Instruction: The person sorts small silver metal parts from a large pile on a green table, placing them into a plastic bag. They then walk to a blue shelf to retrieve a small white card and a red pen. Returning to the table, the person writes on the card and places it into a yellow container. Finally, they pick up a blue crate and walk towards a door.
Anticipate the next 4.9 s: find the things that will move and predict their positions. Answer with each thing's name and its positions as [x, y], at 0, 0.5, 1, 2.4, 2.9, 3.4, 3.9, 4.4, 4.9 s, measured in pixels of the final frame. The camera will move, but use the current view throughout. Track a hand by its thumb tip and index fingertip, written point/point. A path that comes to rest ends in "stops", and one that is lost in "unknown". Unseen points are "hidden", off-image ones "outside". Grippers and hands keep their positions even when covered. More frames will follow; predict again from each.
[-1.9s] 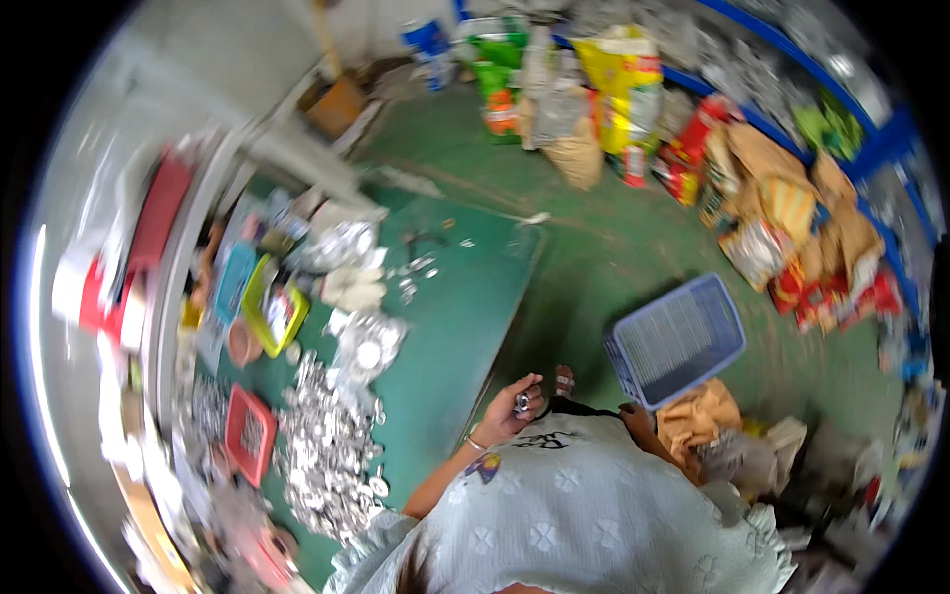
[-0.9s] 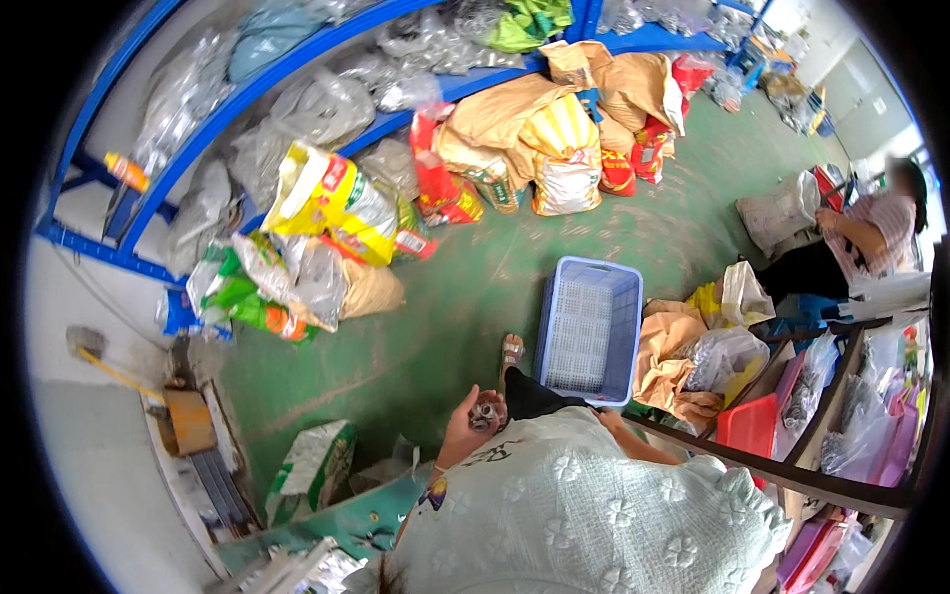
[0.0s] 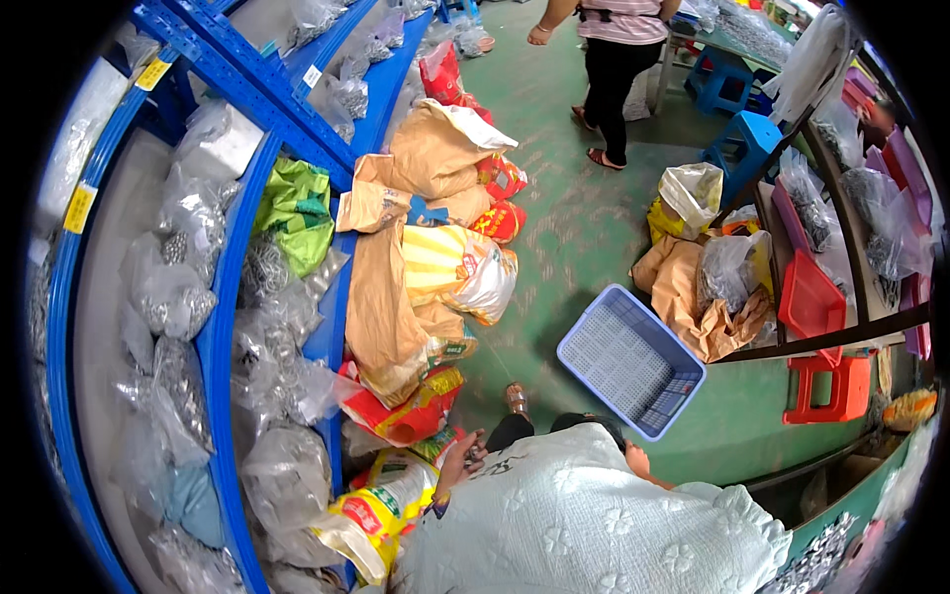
handful of small metal parts: [473, 457] [455, 380] [496, 232] hidden hidden hidden hidden hidden hidden
left hand: [470, 435]/[480, 431] [457, 365]/[466, 359] [498, 222]/[505, 219] [504, 60]/[504, 67] [495, 30]/[496, 35] outside/[490, 4] [496, 12]/[500, 16] [497, 39]/[501, 37] [508, 42]/[511, 40]
right hand: [619, 453]/[624, 445] [603, 401]/[604, 386] [617, 270]/[623, 262] [579, 27]/[581, 30] [553, 5]/[550, 9] [552, 8]/[549, 10] [538, 12]/[539, 13] [422, 26]/[413, 28] [379, 33]/[375, 38]

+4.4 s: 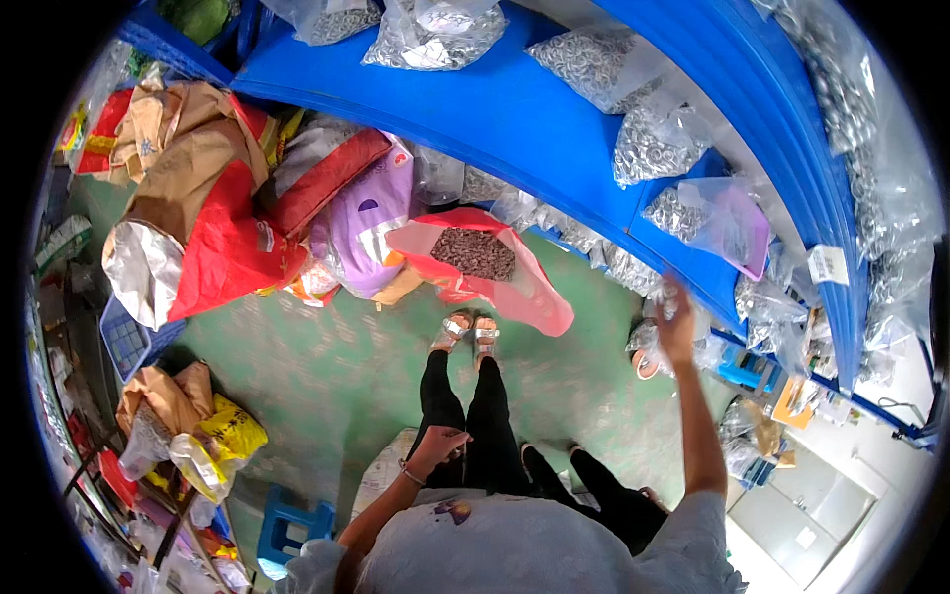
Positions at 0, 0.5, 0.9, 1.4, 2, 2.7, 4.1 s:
handful of small metal parts: hidden hidden hidden hidden [552, 161] [600, 113] [599, 146]
clear plastic bag of metal rings: [658, 143] [658, 143] [658, 143] [653, 149] [632, 148] [667, 167] [622, 178]
left hand: [467, 433]/[469, 442] [486, 439]/[490, 444] [492, 438]/[496, 441] [495, 436]/[497, 438] [582, 168]/[568, 170] [622, 111]/[613, 112] [622, 150]/[613, 150]
right hand: [659, 302]/[671, 278] [713, 190]/[706, 174] [754, 212]/[752, 200] [674, 140]/[671, 116] [661, 145]/[676, 134] [687, 207]/[690, 200] [648, 147]/[666, 137]

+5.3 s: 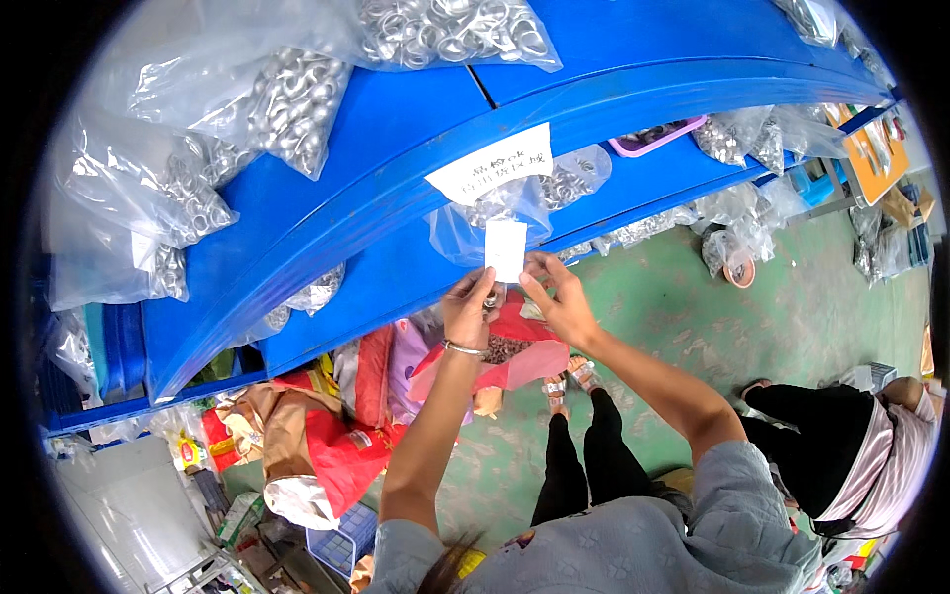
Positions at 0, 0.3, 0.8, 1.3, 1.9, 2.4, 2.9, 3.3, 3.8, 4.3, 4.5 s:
small white card with red writing: [505, 249] [520, 254] [553, 262] [582, 272] [588, 279] [597, 287] [602, 299] [605, 305] [500, 431] outside outside
left hand: [492, 272]/[493, 272] [496, 270]/[499, 272] [440, 172]/[446, 172] [433, 180]/[449, 173] [423, 155]/[443, 145] [427, 162]/[444, 151] [429, 146]/[446, 139] [546, 284]/[544, 266] [480, 447]/[483, 435] outside outside
right hand: [526, 279]/[530, 267] [527, 272]/[526, 276] [564, 279]/[557, 278] [590, 288]/[583, 287] [598, 294]/[589, 291] [607, 300]/[599, 301] [611, 312]/[603, 315] [616, 317]/[608, 325] [513, 421]/[518, 427] outside/[377, 593] outside

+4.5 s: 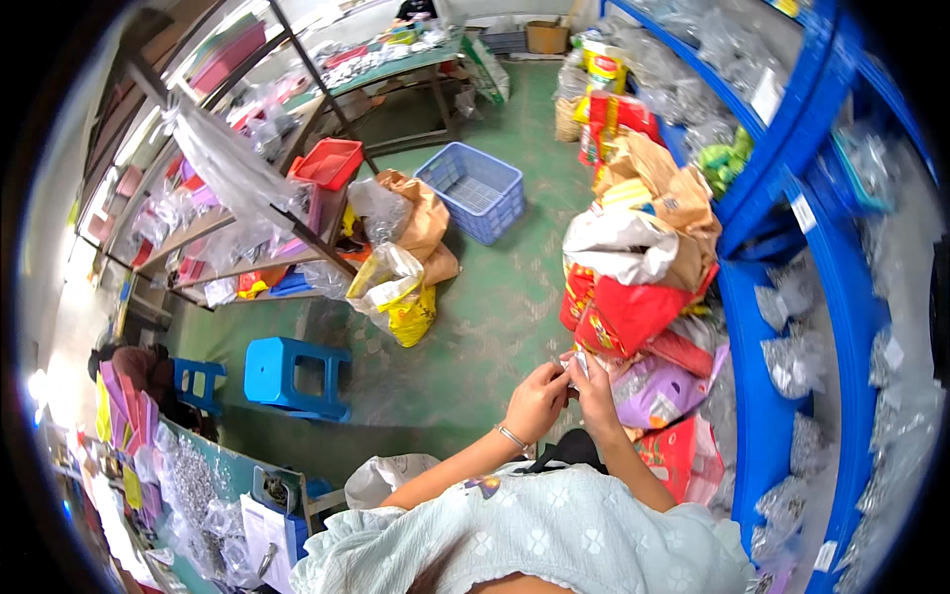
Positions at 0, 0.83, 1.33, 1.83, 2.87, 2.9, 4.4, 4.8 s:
left hand: [563, 388]/[575, 372] [529, 128]/[526, 113] [508, 73]/[509, 68] [512, 44]/[511, 43] [432, 78]/[427, 81] [430, 78]/[426, 81] [374, 80]/[375, 81] [375, 79]/[376, 80]
right hand: [580, 357]/[563, 359] [541, 125]/[525, 132] [515, 66]/[502, 71] [513, 47]/[509, 49] [435, 43]/[436, 43] [433, 43]/[433, 43] [414, 43]/[417, 42] [413, 44]/[416, 44]

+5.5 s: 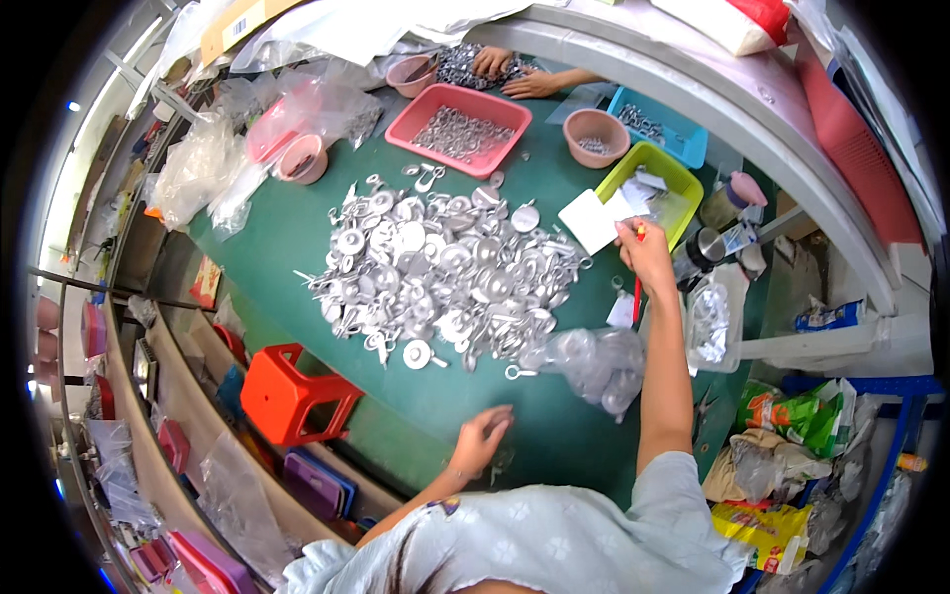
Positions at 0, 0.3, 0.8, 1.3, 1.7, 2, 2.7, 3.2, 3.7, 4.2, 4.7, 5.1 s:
white paper label: [591, 220] [500, 345] [446, 410] [482, 413] [496, 415] [500, 423] [502, 425] [493, 457] [493, 471] [500, 466] [609, 427] [613, 415]
torn-off white paper piece: hidden hidden hidden hidden hidden hidden hidden hidden hidden hidden [600, 233] [650, 217]
red pen: [638, 290] [544, 367] [475, 469] [526, 455] [546, 456] [548, 459] [522, 481] [520, 512] [521, 529] [520, 533] [552, 506] [569, 492]
left hand: [505, 424]/[508, 410] [487, 370]/[486, 351] [433, 411]/[457, 390] [440, 394]/[459, 397] [452, 402]/[470, 399] [464, 409]/[481, 403] [476, 437]/[476, 428] [473, 458]/[484, 450] [472, 472]/[486, 471] [483, 441]/[496, 441] [583, 233]/[579, 228] [646, 248]/[656, 234]
right hand: [617, 225]/[616, 235] [529, 360]/[535, 358] [465, 443]/[473, 426] [508, 424]/[511, 418] [523, 422]/[525, 415] [528, 425]/[526, 420] [500, 435]/[535, 405] [491, 464]/[500, 457] [489, 480]/[501, 471] [508, 470]/[511, 469] [614, 451]/[617, 449] [617, 443]/[625, 437]

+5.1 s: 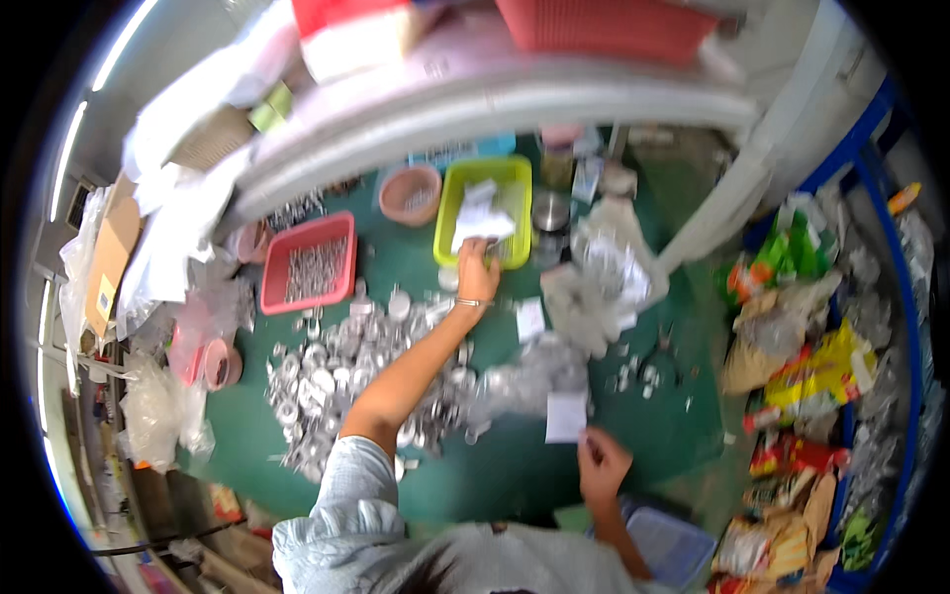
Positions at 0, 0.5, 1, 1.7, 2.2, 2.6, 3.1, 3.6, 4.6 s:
white paper label: [566, 417] [496, 455] [513, 453] [540, 445] [538, 448] [493, 460] [495, 461] stops
red pen: [552, 506] [570, 487] [553, 561] [605, 477] [569, 457] [559, 470] [527, 473] [511, 474] [513, 474]
left hand: [495, 259]/[494, 242] [489, 458]/[493, 451] [511, 464]/[492, 446] [534, 467]/[519, 442] [538, 492]/[538, 465] [498, 503]/[494, 476] stops
right hand: [582, 440]/[585, 431] [558, 458]/[560, 432] [545, 562]/[554, 538] [588, 455]/[577, 449] [546, 434]/[545, 431] [528, 451]/[521, 456] [493, 458]/[500, 461] stops

